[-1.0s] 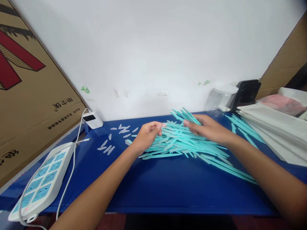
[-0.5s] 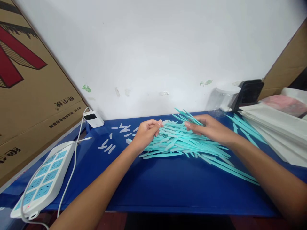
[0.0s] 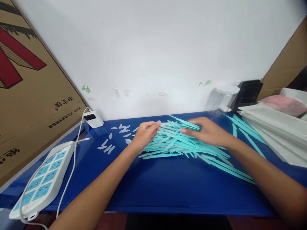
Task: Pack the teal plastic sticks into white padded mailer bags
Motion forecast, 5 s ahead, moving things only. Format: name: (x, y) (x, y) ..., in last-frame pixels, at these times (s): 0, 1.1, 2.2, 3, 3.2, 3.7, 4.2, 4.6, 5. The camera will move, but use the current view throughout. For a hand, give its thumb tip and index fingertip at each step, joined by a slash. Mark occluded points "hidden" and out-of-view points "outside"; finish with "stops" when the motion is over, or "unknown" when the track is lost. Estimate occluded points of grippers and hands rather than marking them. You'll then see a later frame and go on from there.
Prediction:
bunch of teal plastic sticks: (189, 125) (188, 123) (187, 127) (196, 114) (196, 114) (193, 116) (194, 115) (192, 115) (191, 117)
left hand: (163, 121)/(158, 131) (170, 128)/(162, 139) (175, 139)/(158, 143) (163, 128)/(159, 134) (155, 126)/(159, 124) (153, 117)/(157, 124) (160, 122)/(161, 123) (160, 119)/(160, 124) (161, 118)/(157, 125)
right hand: (181, 132)/(198, 133) (186, 128)/(194, 133) (188, 131)/(197, 135) (193, 117)/(196, 122) (193, 116)/(197, 122) (190, 118)/(194, 124) (189, 118)/(195, 125) (189, 119)/(194, 125) (187, 120)/(192, 126)

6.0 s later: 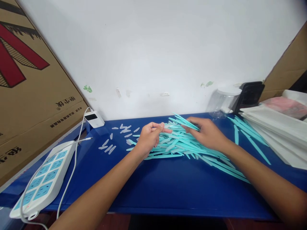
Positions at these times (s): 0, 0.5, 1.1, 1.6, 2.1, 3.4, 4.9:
bunch of teal plastic sticks: (187, 124) (187, 124) (184, 128) (200, 112) (193, 118) (200, 112) (203, 111)
handful of small clear plastic caps: (118, 137) (118, 137) (118, 137) (118, 137) (118, 137) (118, 137) (123, 133)
left hand: (166, 123)/(161, 130) (168, 124)/(162, 131) (174, 132)/(170, 139) (158, 126)/(160, 121) (163, 125)/(159, 118) (167, 126)/(163, 128) (127, 139)/(127, 139)
right hand: (184, 126)/(188, 131) (183, 127)/(188, 132) (184, 133)/(186, 139) (195, 115)/(200, 123) (187, 121)/(193, 130) (192, 115)/(189, 120) (197, 111)/(195, 118)

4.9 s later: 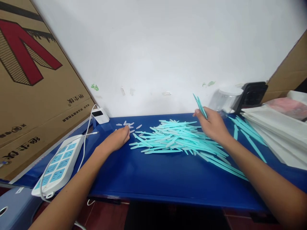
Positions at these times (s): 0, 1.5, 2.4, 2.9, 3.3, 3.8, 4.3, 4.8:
handful of small clear plastic caps: (126, 128) (129, 127) (133, 130) (131, 126) (129, 124) (130, 125) (127, 125) (127, 124)
left hand: (130, 134)/(129, 134) (140, 124)/(132, 130) (145, 130)/(141, 133) (143, 123)/(136, 125) (137, 120)/(131, 121) (138, 124)/(130, 124) (131, 119)/(126, 125) (135, 122)/(124, 122)

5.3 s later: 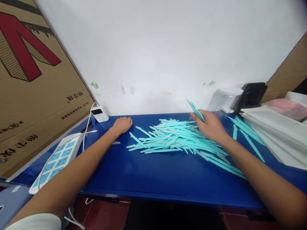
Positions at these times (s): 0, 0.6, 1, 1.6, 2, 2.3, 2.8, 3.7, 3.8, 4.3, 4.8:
handful of small clear plastic caps: (123, 122) (117, 120) (111, 118) (108, 122) (108, 136) (112, 135) (116, 132) (100, 138) (101, 138) (105, 131) (116, 127)
left hand: (132, 121)/(129, 122) (123, 113)/(120, 120) (114, 113)/(111, 119) (113, 117)/(109, 127) (118, 139)/(104, 143) (121, 138)/(111, 141) (120, 134)/(114, 139) (110, 133)/(101, 141) (111, 139)/(104, 140) (112, 130)/(108, 134) (122, 124)/(112, 133)

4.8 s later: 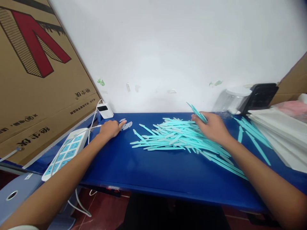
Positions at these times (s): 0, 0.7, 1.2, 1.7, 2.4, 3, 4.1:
bunch of teal plastic sticks: (199, 114) (199, 115) (199, 113) (200, 114) (202, 111) (201, 113) (185, 110)
handful of small clear plastic caps: (120, 124) (124, 123) (123, 120) (127, 121) (172, 131) (153, 121) (159, 129)
left hand: (126, 121)/(116, 129) (128, 125)/(122, 128) (128, 119)/(123, 127) (133, 113)/(127, 123) (182, 122)/(169, 133) (156, 113)/(159, 119) (162, 112)/(162, 123)
right hand: (193, 116)/(195, 123) (193, 117)/(195, 123) (193, 116)/(194, 122) (193, 115)/(194, 121) (189, 114)/(191, 125) (192, 115)/(193, 120) (174, 114)/(176, 117)

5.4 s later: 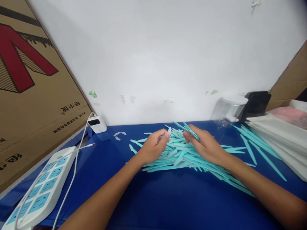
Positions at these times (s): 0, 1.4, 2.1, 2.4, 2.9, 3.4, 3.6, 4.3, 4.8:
bunch of teal plastic sticks: (190, 131) (201, 129) (194, 129) (191, 133) (189, 138) (187, 139) (188, 137) (193, 130) (189, 134)
handful of small clear plastic caps: (163, 136) (157, 139) (155, 139) (158, 139) (153, 135) (154, 135) (155, 137) (153, 135) (153, 135)
left hand: (171, 134)/(167, 143) (167, 138)/(161, 146) (160, 133)/(164, 134) (167, 132)/(170, 137) (163, 128)/(161, 134) (163, 126)/(161, 133) (167, 129)/(167, 135) (163, 131)/(166, 133) (165, 135)/(167, 128)
right hand: (185, 135)/(186, 140) (196, 131)/(188, 130) (189, 131)/(193, 134) (187, 136)/(189, 137) (183, 139)/(188, 143) (181, 141)/(189, 147) (182, 139)/(188, 144) (190, 132)/(188, 137) (185, 137)/(182, 139)

